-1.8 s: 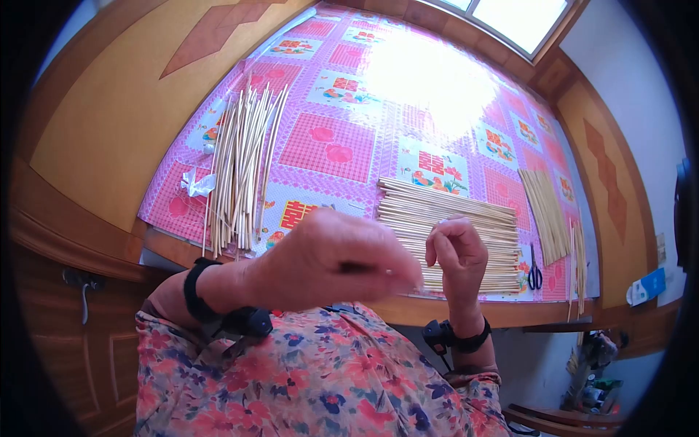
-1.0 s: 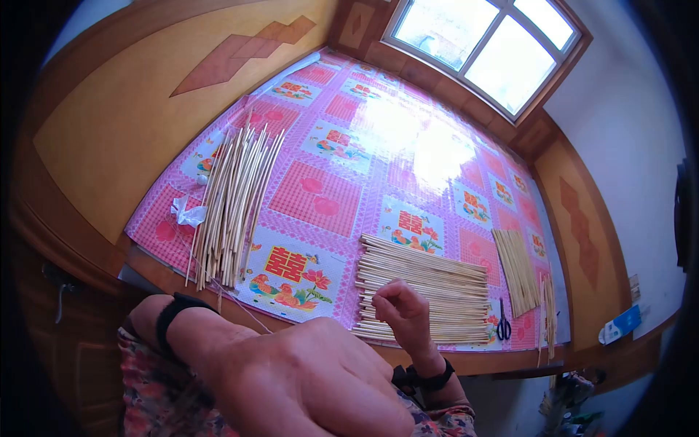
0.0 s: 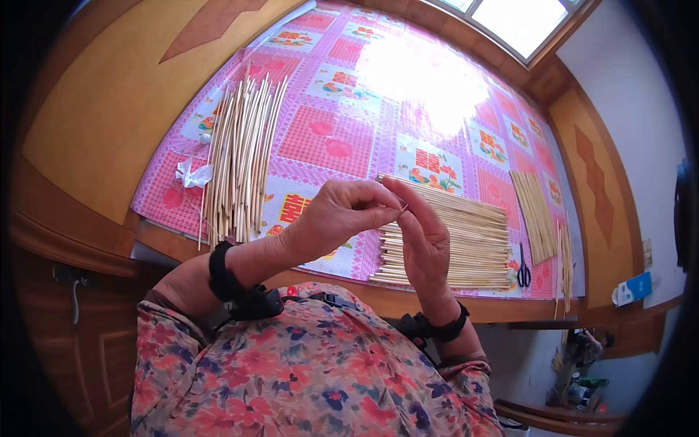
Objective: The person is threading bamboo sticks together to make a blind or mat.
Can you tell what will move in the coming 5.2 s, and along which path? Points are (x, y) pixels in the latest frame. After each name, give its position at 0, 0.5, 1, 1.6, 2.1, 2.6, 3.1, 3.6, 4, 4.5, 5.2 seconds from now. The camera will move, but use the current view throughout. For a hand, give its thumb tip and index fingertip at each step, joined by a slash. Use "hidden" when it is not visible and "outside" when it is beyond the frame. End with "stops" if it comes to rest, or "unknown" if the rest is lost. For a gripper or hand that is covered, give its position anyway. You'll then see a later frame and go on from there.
thin white thread: (403, 209) (404, 203) (404, 204) (405, 201) (409, 200) (404, 199) (398, 189) (407, 196) (391, 185) (365, 177) (319, 191)
left hand: (390, 211)/(397, 208) (393, 202)/(399, 201) (399, 203)/(405, 202) (402, 198)/(407, 195) (399, 192)/(404, 192) (395, 195)/(401, 194) (393, 186)/(399, 189) (394, 186)/(399, 189) (389, 182)/(395, 182) (358, 175)/(361, 176) (313, 193)/(316, 191)
right hand: (400, 215)/(397, 180) (415, 202)/(410, 192) (409, 204)/(401, 191) (413, 201)/(404, 180) (427, 183)/(419, 187) (409, 198)/(399, 180) (406, 189)/(404, 186) (439, 184)/(424, 180) (396, 186)/(396, 175) (406, 159)/(400, 161) (357, 201)/(358, 199)

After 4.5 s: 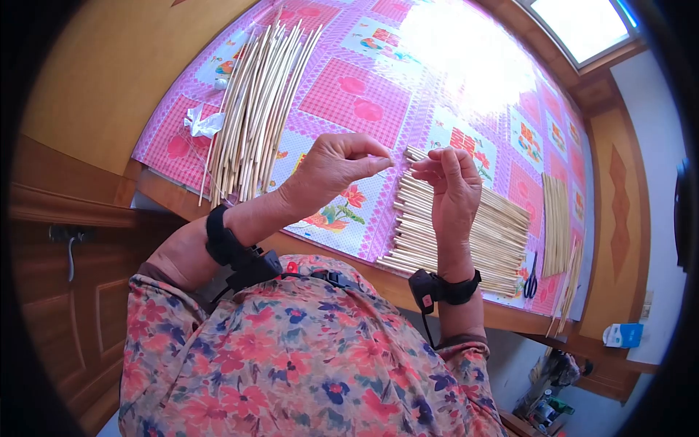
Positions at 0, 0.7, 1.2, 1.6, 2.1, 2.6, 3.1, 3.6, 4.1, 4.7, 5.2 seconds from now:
thin white thread: (396, 164) (337, 164) (385, 161) (421, 178) (432, 179) (435, 166) (426, 156) (420, 157) (415, 160) (409, 161) (409, 162)
metal sewing needle: hidden hidden (393, 171) (426, 184) (433, 188) (436, 177) (425, 170) (420, 171) (416, 172) (409, 171) (407, 172)
left hand: (388, 160)/(391, 160) (330, 166)/(334, 164) (373, 162)/(377, 159) (410, 181)/(416, 175) (423, 178)/(424, 175) (422, 164)/(423, 161) (414, 156)/(413, 153) (410, 157)/(409, 155) (407, 162)/(402, 160) (399, 163)/(395, 162) (401, 164)/(401, 167)
right hand: (450, 151)/(442, 150) (379, 172)/(381, 170) (397, 169)/(397, 171) (417, 196)/(423, 194) (427, 199)/(427, 193) (431, 185)/(425, 181) (419, 177)/(420, 171) (413, 179)/(413, 173) (407, 183)/(409, 176) (404, 180)/(402, 174) (403, 182)/(399, 177)

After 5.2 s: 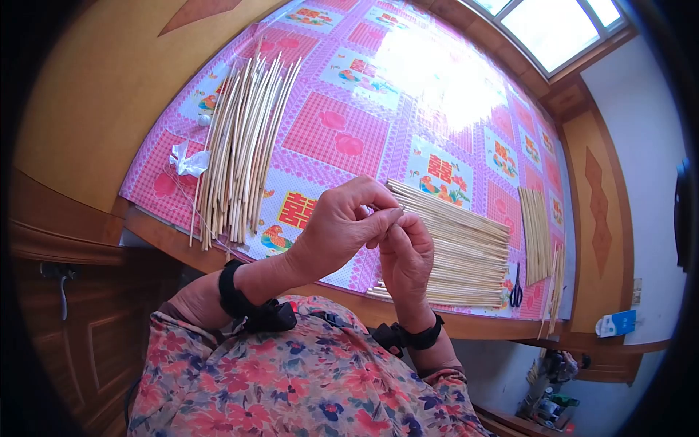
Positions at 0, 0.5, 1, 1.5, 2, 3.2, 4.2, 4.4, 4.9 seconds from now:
thin white thread: (401, 210) (264, 297) (359, 391) (424, 250) (427, 229) (420, 193) (389, 191) (379, 189) (346, 197)
metal sewing needle: (398, 216) (427, 229) (430, 248) (419, 249) (408, 250) hidden hidden hidden (368, 195)
left hand: (394, 212)/(394, 214) outside unknown
right hand: (395, 225)/(391, 221) (418, 239)/(420, 238) (424, 256)/(427, 256) (423, 251)/(419, 247) (423, 232)/(428, 185) (423, 200)/(423, 182) (383, 203)/(371, 201) (372, 201)/(362, 203) (372, 203)/(363, 204)

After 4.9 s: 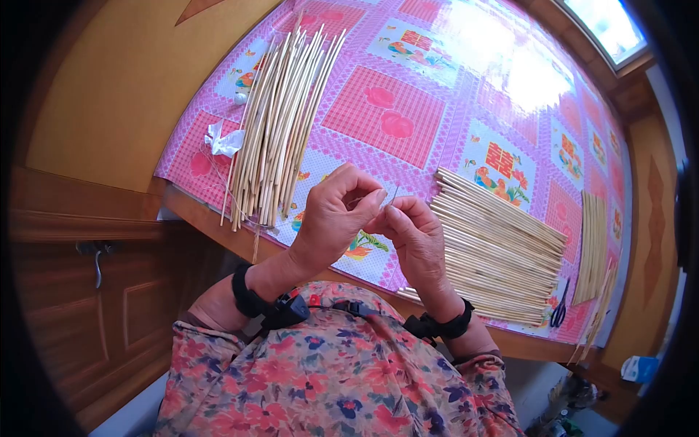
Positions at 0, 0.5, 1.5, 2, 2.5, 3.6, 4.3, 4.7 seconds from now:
thin white thread: (363, 198) (370, 206) (366, 205) (364, 204) (363, 204) (265, 267) (235, 298) (246, 308)
metal sewing needle: (393, 197) (396, 202) (393, 204) (391, 204) (389, 204) (411, 210) hidden hidden
left hand: (377, 192)/(377, 192) (388, 200)/(385, 203) (385, 199)/(383, 199) (382, 198)/(381, 200) (381, 197)/(380, 200) outside/(318, 421) outside outside
right hand: (396, 207)/(387, 207) (399, 213)/(389, 213) (395, 214)/(386, 212) (393, 215)/(384, 211) (391, 216)/(382, 212) (410, 221)/(407, 216) unknown

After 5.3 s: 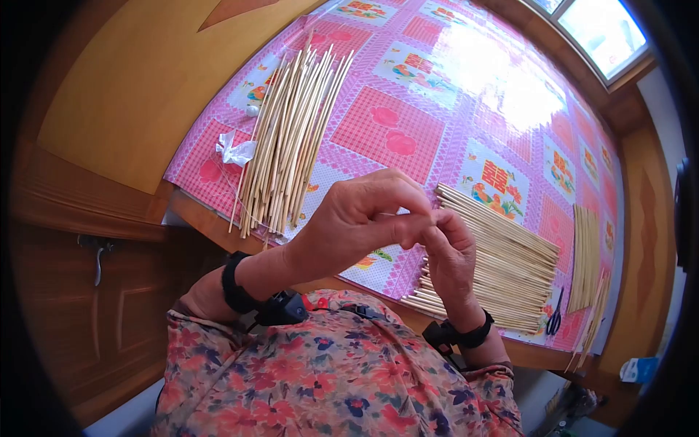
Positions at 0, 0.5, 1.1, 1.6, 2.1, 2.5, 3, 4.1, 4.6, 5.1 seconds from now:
thin white thread: (430, 220) (423, 208) (434, 218) (437, 219) (458, 225) (433, 215) (403, 211) (397, 212) stops
metal sewing needle: hidden (408, 228) hidden hidden hidden hidden (427, 213) (416, 216) stops
left hand: (411, 220)/(419, 218) (418, 209)/(421, 208) (428, 216)/(432, 216) (432, 221)/(438, 217) (439, 222)/(444, 220) (428, 214)/(431, 216) (417, 214)/(418, 211) (407, 211)/(405, 212) stops
right hand: (423, 220)/(419, 219) (431, 212)/(429, 180) (466, 211)/(456, 205) (443, 224)/(440, 210) (480, 212)/(469, 213) (426, 228)/(419, 222) (425, 222)/(419, 219) (417, 222)/(411, 219) unknown

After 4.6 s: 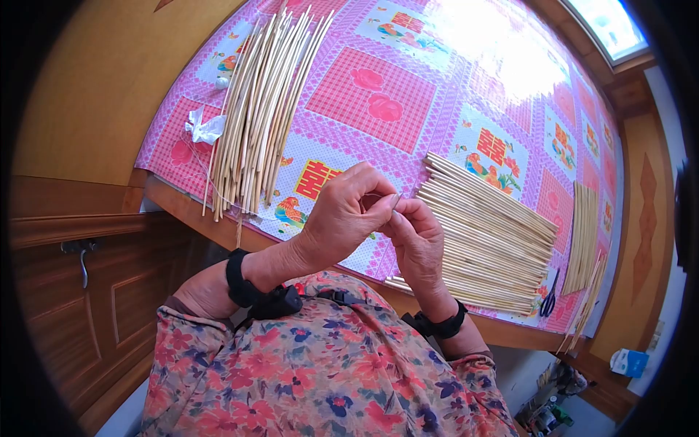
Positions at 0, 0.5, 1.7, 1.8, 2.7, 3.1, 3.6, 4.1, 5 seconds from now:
thin white thread: (374, 196) (373, 195) (399, 199) (397, 199) (405, 208) (397, 215) (402, 242) (396, 249) (412, 251)
metal sewing needle: (398, 201) (397, 201) (402, 200) (401, 201) (406, 208) (416, 201) (420, 215) (416, 235) (359, 244)
left hand: (386, 196)/(386, 198) (386, 195)/(386, 196) (395, 204)/(395, 203) (393, 204)/(394, 203) (400, 212)/(401, 209) (408, 229)/(406, 220) (412, 206)/(419, 233) (413, 227)/(418, 237) (376, 222)/(370, 234)

